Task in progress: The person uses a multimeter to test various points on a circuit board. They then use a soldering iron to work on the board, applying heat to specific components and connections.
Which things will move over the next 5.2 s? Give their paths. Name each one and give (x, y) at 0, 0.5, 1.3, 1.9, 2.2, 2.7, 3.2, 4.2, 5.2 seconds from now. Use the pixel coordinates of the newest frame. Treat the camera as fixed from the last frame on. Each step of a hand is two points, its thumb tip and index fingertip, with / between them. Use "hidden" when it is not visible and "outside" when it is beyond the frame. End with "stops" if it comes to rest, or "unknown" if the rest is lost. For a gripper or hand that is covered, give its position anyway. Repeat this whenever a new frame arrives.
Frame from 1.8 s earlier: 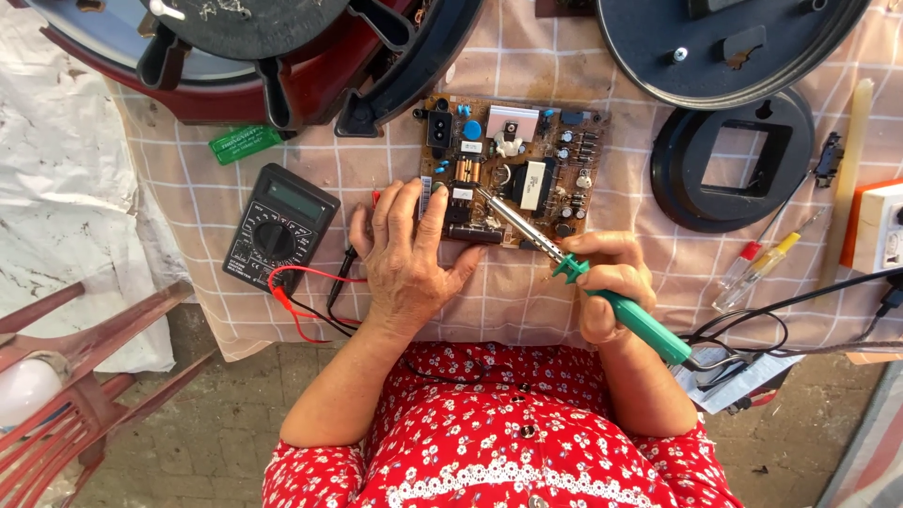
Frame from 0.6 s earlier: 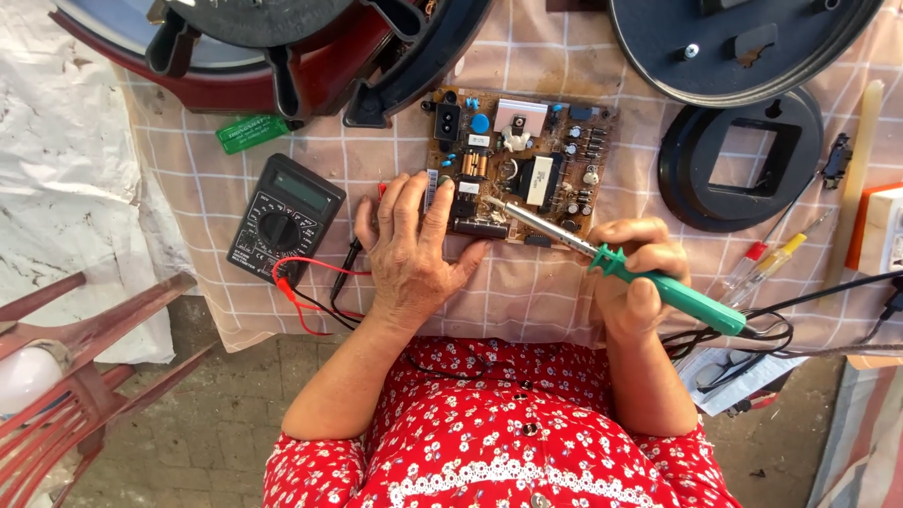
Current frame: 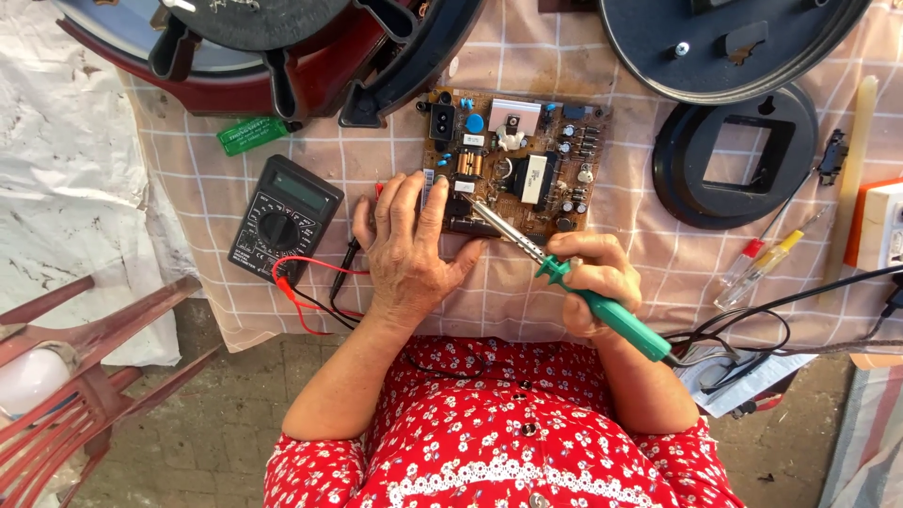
green-handled soldering iron: (569, 279) (565, 280) (549, 287) (603, 275) (602, 273) (607, 268) (616, 241) (652, 253) (621, 282)
right hand: (566, 298)/(566, 282) (560, 298)/(558, 282) (537, 304)/(531, 294) (620, 296)/(604, 283) (615, 290)/(600, 280) (624, 281)/(607, 274) (641, 246)/(616, 236) (666, 270)/(660, 251) (619, 300)/(629, 280)

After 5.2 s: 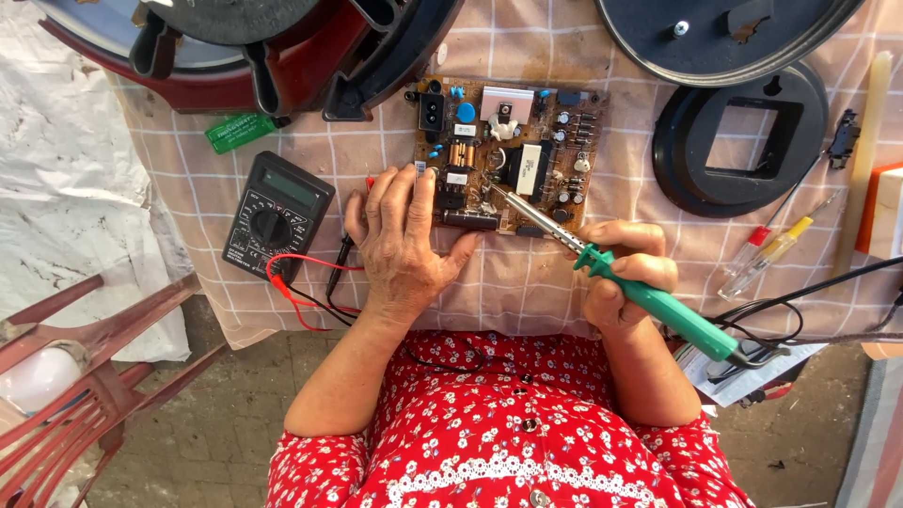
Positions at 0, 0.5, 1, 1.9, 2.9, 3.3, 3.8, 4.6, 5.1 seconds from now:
green-handled soldering iron: (615, 275) (631, 280) (635, 264) (645, 252) (660, 240) (653, 246) (666, 256) (643, 268) (643, 270)
right hand: (613, 294)/(624, 272) (633, 299)/(639, 277) (637, 277)/(639, 261) (652, 264)/(645, 249) (669, 246)/(660, 238) (656, 254)/(651, 244) (668, 262)/(661, 251) (649, 274)/(647, 262) (643, 278)/(645, 265)

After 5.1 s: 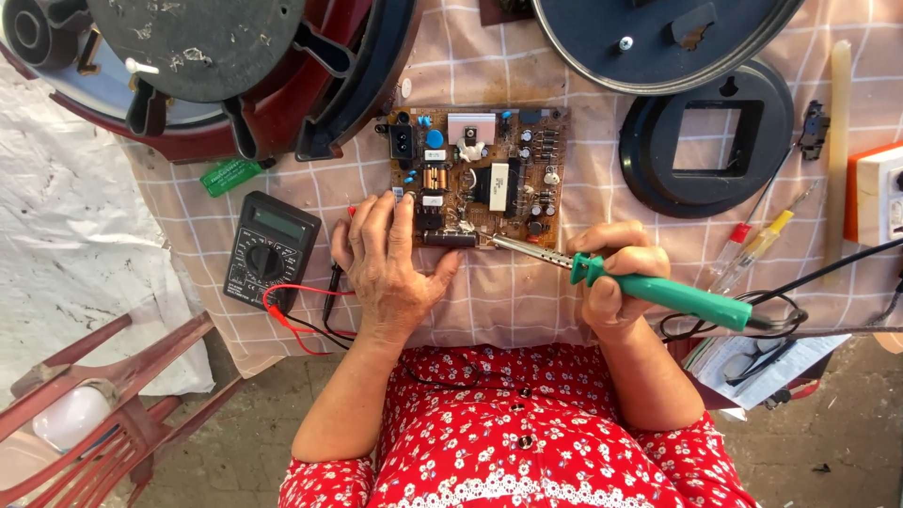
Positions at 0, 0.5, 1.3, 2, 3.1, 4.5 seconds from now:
green-handled soldering iron: (614, 278) (649, 299) (622, 307) (619, 306) (620, 282) (596, 288)
right hand: (612, 285)/(618, 272) (652, 317)/(659, 295) (612, 319)/(626, 298) (609, 320)/(622, 299) (610, 303)/(632, 289) (576, 291)/(582, 288)

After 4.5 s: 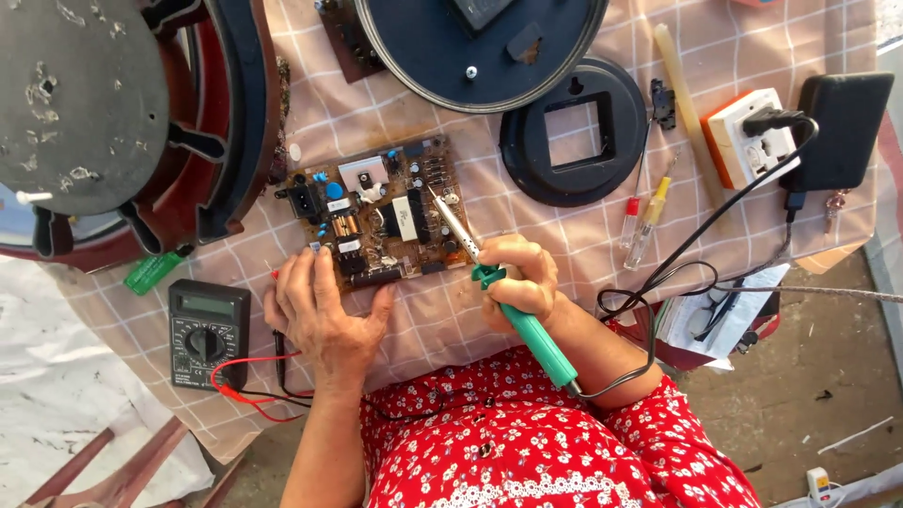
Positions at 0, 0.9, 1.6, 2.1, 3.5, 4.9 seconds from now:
green-handled soldering iron: (501, 291) (528, 275) (501, 226) (455, 203) (445, 196) (572, 208)
right hand: (483, 298)/(489, 294) (506, 287)/(529, 271) (474, 228)/(493, 213) (427, 199)/(441, 197) (415, 186)/(423, 184) (565, 212)/(569, 204)

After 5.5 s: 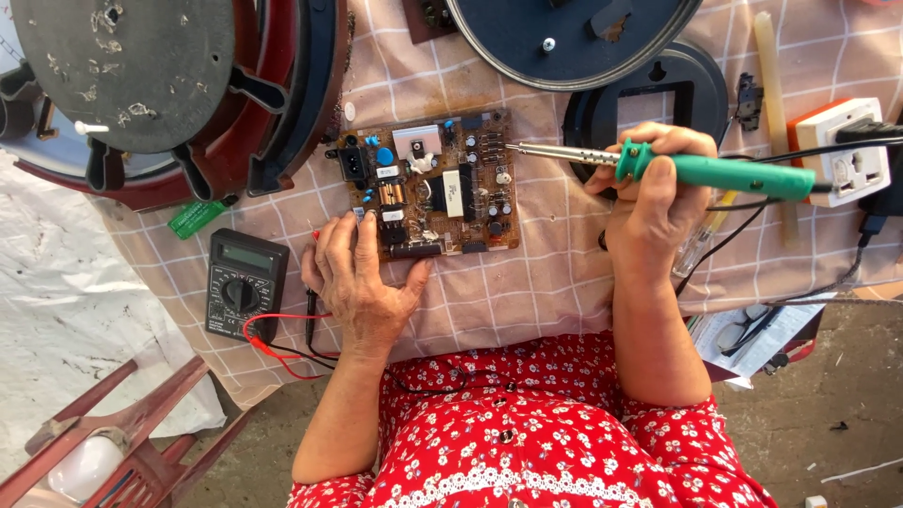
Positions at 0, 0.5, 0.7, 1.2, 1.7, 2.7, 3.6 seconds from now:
green-handled soldering iron: (660, 165) (660, 166) (675, 181) (653, 171) (648, 182) (618, 217) (651, 228)
left hand: (436, 264)/(370, 216) (437, 264)/(371, 216) (435, 263)/(369, 216) (437, 263)/(371, 216) (438, 263)/(371, 216) (438, 263)/(372, 217) (480, 261)/(418, 218)
right hand: (672, 163)/(660, 156) (673, 160)/(661, 154) (685, 175)/(674, 167) (667, 166)/(654, 162) (655, 179)/(648, 168) (612, 223)/(615, 209) (651, 231)/(621, 208)

